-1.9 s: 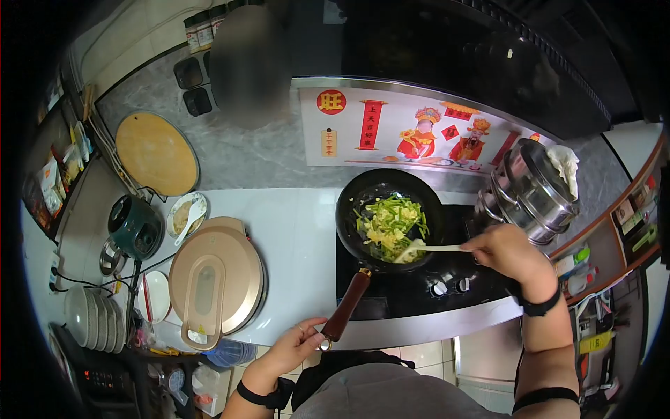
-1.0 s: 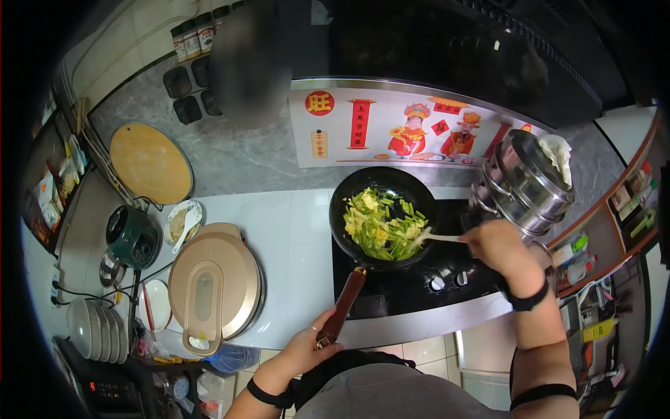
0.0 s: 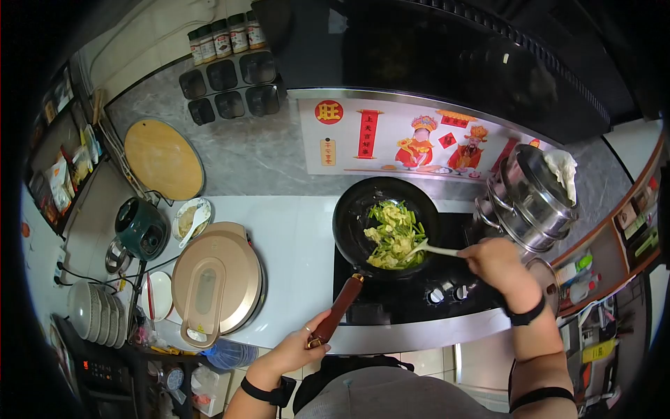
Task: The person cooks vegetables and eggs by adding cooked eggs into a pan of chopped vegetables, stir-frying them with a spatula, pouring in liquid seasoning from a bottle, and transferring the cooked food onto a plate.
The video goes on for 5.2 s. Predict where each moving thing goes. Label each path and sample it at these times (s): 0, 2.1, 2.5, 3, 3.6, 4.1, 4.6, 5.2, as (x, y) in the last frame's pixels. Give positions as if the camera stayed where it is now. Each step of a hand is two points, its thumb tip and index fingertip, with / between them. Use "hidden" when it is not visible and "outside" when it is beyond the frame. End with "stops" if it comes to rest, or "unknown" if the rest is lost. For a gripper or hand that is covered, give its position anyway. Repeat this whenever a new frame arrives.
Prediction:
cream spatula: (429, 248) (411, 250) (411, 250) (411, 250) (411, 250) (411, 250) (411, 250) (398, 247)
green-capped soy sauce bottle: (521, 136) (521, 136) (646, 221) (646, 223) (627, 226) (463, 302) (440, 272) (454, 243)

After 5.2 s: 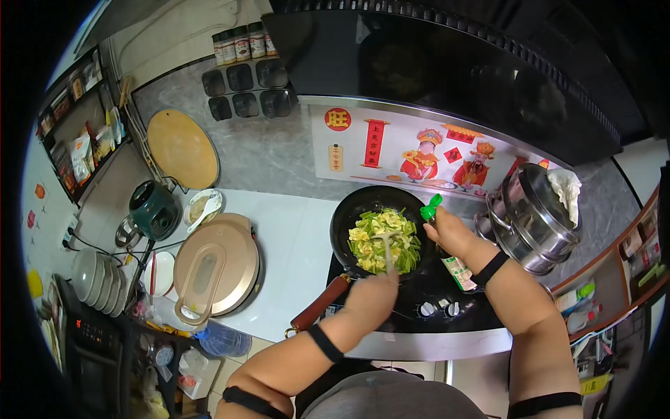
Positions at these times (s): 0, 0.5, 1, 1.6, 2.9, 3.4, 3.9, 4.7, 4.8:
cream spatula: (388, 253) (352, 246) (359, 245) (358, 242) (352, 201) (348, 210) (352, 228) (345, 228) (344, 228)
green-capped soy sauce bottle: (452, 259) (445, 259) (442, 258) hidden (478, 273) (474, 276) (444, 263) (437, 257) (436, 256)
left hand: (388, 287)/(390, 276) (305, 259)/(314, 251) (303, 256)/(315, 250) (304, 253)/(315, 248) (308, 208)/(318, 202) (309, 234)/(320, 225) (294, 234)/(307, 229) (290, 231)/(302, 226) (290, 231)/(302, 226)
right hand: (426, 229)/(436, 215) (415, 236)/(423, 223) (411, 240)/(419, 227) unknown

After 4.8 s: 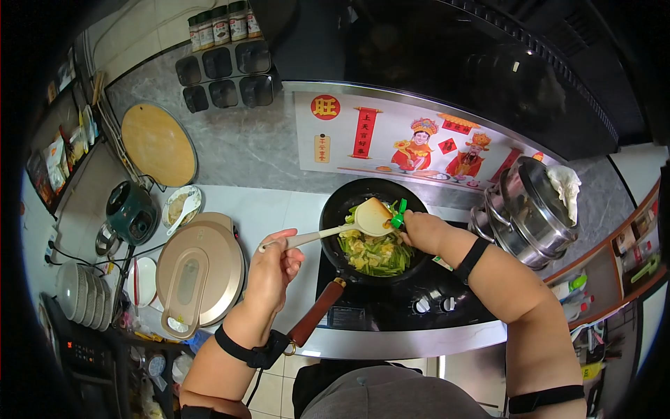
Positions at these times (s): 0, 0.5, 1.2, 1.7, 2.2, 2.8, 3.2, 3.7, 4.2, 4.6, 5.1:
cream spatula: (338, 229) (340, 227) (372, 228) (456, 223) (469, 224) (469, 226) (469, 231) (447, 262) (449, 268) (441, 262) (379, 276)
green-capped soy sauce bottle: (435, 256) (440, 244) (561, 306) (605, 307) (636, 250) (635, 250) (639, 249) (639, 249) (639, 249) (639, 249) hidden
red-capped sauce bottle: hidden hidden (636, 231) (636, 231) (636, 231) (636, 231) (637, 227) (637, 228) (639, 233) (647, 244) hidden
left hand: (280, 240)/(293, 233) (275, 239)/(288, 232) (321, 246)/(327, 236) (419, 279)/(415, 258) (456, 284)/(442, 269) (461, 291)/(448, 268) (461, 297)/(443, 274) (420, 338)/(413, 310) (424, 348)/(415, 326) (425, 320)/(426, 303) (368, 340)/(371, 309)
right hand: (402, 236)/(410, 222) (415, 208)/(424, 195) (598, 274)/(620, 252) (639, 280)/(649, 275) unknown

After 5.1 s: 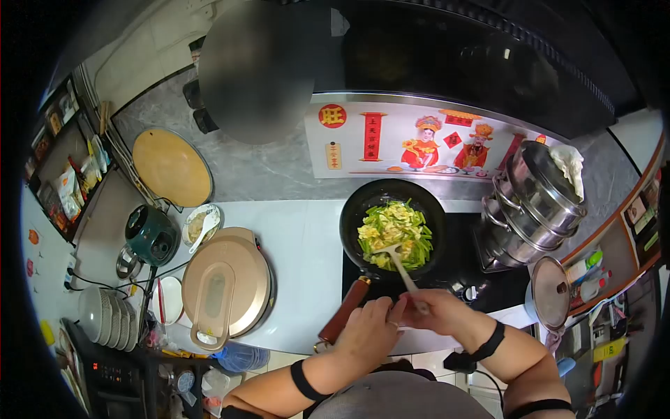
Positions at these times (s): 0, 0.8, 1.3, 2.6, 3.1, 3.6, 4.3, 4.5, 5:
cream spatula: (401, 268) (405, 213) (420, 249) (434, 213) (420, 199) (396, 227) (410, 194) (380, 221) (406, 233)
left hand: (396, 330)/(396, 299) (339, 347)/(333, 311) (336, 349)/(333, 316) (328, 350)/(330, 319) stops
right hand: (412, 297)/(402, 299) (445, 240)/(440, 231) (470, 256)/(458, 248) (463, 211)/(469, 210) (458, 204)/(458, 198) (431, 233)/(432, 230) (439, 210)/(436, 205) (422, 232)/(416, 226) (452, 247)/(446, 241)

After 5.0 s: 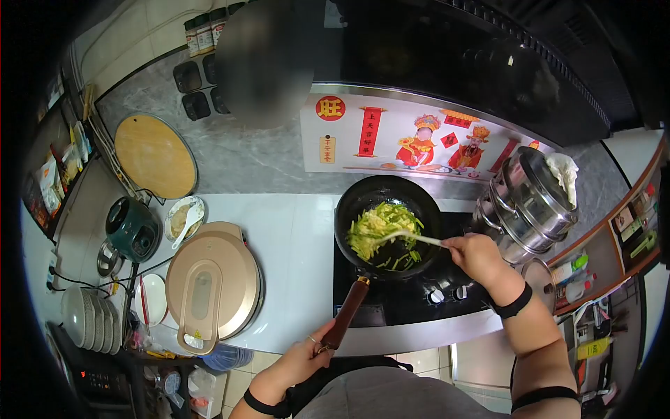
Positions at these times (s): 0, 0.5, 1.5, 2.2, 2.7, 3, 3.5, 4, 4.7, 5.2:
cream spatula: (408, 235) (394, 227) (422, 239) (424, 204) (419, 251) (407, 224) (426, 221) (417, 199) (414, 248) (403, 190)
right hand: (455, 249)/(449, 243) (427, 255)/(422, 247) (451, 269)/(447, 261) (447, 226)/(445, 221) (470, 252)/(458, 247) (449, 235)/(443, 230) (458, 230)/(451, 227) (449, 207)/(446, 205) (465, 244)/(452, 239) (439, 209)/(433, 206)

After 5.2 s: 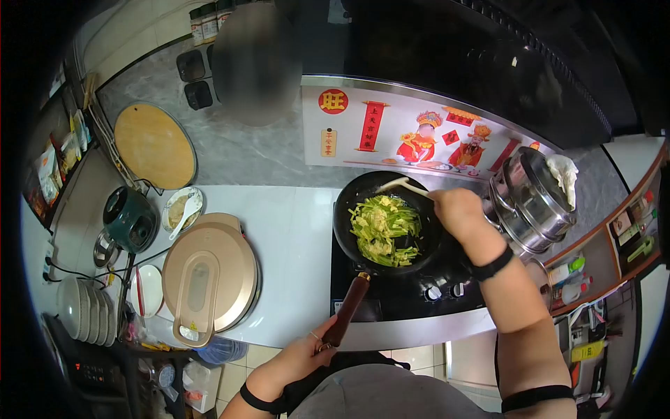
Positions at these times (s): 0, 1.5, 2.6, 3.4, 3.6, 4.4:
cream spatula: (404, 185) (407, 242) (420, 234) (432, 248) (432, 248) hidden
left hand: (334, 354)/(333, 318) (302, 340)/(313, 340) (311, 332)/(318, 324) unknown
right hand: (440, 205)/(434, 201) (453, 234)/(441, 229) (464, 270)/(461, 259) unknown

